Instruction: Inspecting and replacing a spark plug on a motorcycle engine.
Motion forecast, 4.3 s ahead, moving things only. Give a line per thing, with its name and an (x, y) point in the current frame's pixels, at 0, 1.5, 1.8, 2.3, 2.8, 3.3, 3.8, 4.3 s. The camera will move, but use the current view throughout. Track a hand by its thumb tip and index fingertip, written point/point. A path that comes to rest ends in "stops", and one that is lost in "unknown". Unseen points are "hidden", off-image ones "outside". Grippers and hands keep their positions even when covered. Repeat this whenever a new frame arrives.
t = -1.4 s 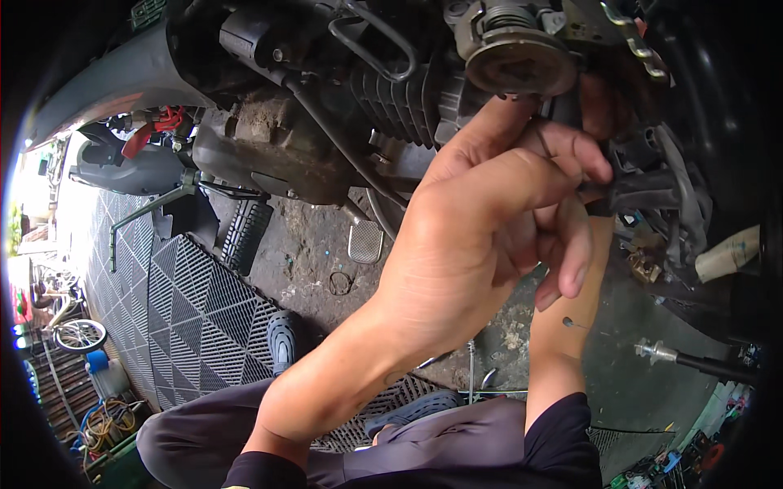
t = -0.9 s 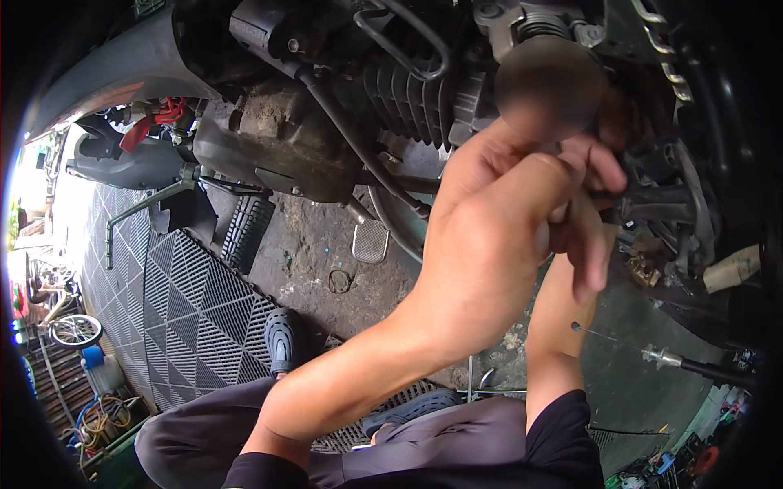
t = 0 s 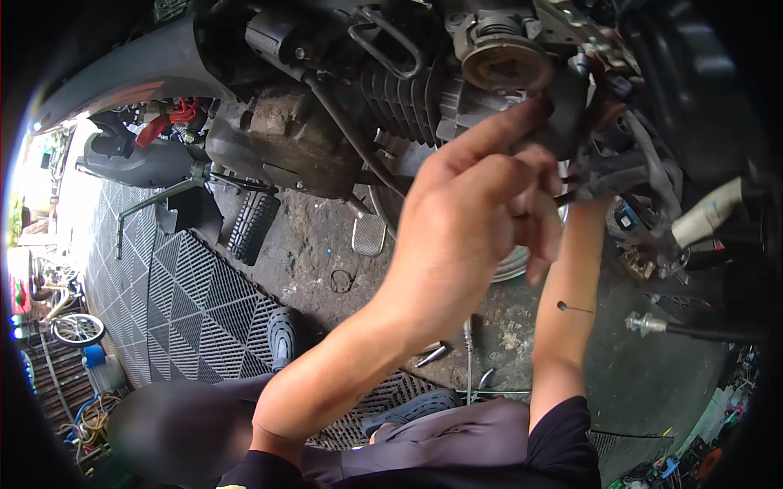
left hand: (520, 160)/(558, 123) (339, 92)/(381, 61) unknown
right hand: (553, 118)/(549, 84) (549, 305)/(551, 291) (536, 291)/(536, 274) (538, 282)/(537, 265) (530, 296)/(532, 284) (532, 310)/(538, 298) (518, 312)/(524, 298) (529, 311)/(535, 295)

